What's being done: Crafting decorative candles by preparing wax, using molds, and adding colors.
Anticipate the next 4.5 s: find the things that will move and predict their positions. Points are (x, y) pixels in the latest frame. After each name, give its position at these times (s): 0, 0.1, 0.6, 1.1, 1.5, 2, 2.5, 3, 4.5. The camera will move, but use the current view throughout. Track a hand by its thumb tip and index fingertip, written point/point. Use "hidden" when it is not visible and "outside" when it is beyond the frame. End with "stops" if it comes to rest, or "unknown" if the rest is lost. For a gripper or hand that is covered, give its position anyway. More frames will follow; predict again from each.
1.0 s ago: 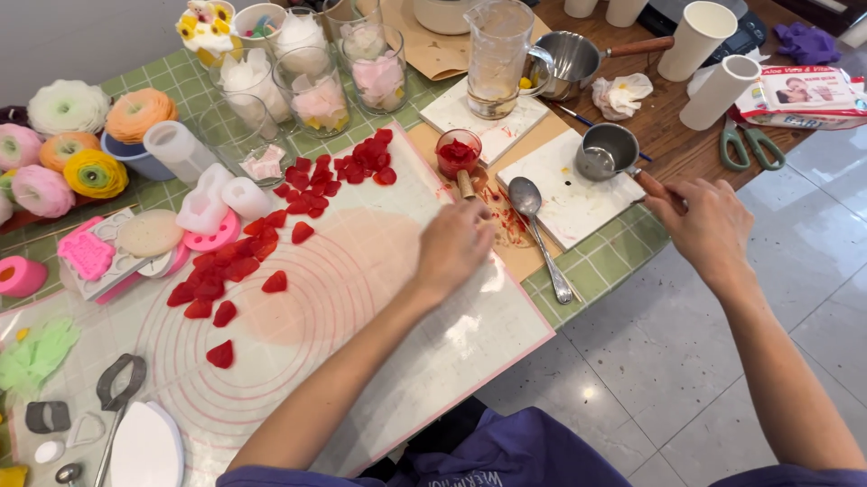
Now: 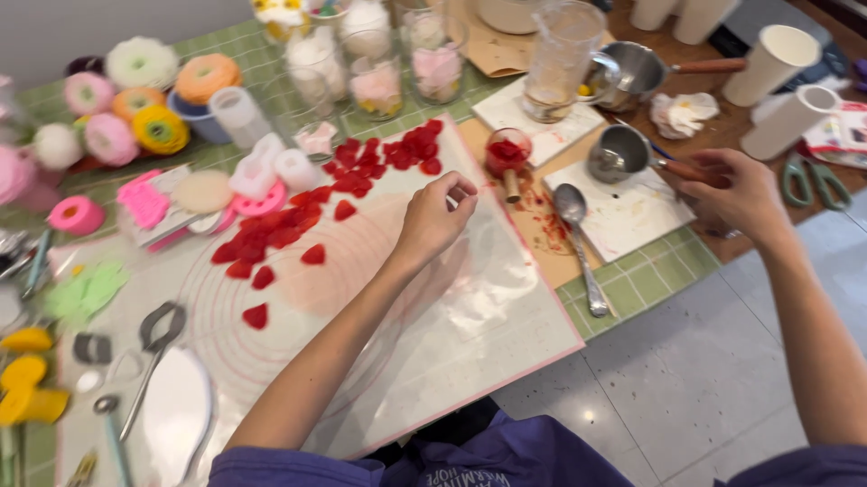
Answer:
small steel pouring cup with wooden handle: (620, 154) (619, 154) (607, 171) (615, 174) stops
larger steel saucepan with wooden handle: (629, 74) (629, 74) (629, 74) (629, 74) (638, 84) (672, 52) (684, 41) stops
small yellow wax piece: (584, 91) (584, 91) (584, 91) (584, 91) (584, 91) (584, 91) (584, 91) (594, 93) (690, 116)
left hand: (472, 200)/(470, 194) (452, 198)/(451, 193) (421, 219)/(420, 216) (460, 204)/(460, 201) (488, 169)/(487, 166) (475, 163)/(479, 161) (470, 167)/(473, 165) (470, 170)/(472, 168) (426, 209)/(429, 205)
right hand: (682, 189)/(697, 160) (678, 191)/(690, 162) (663, 209)/(664, 189) (693, 134)/(696, 120) (697, 82)/(706, 68) (710, 72)/(734, 71) (715, 67)/(738, 68) (592, 101)/(593, 87) (713, 170)/(722, 164)

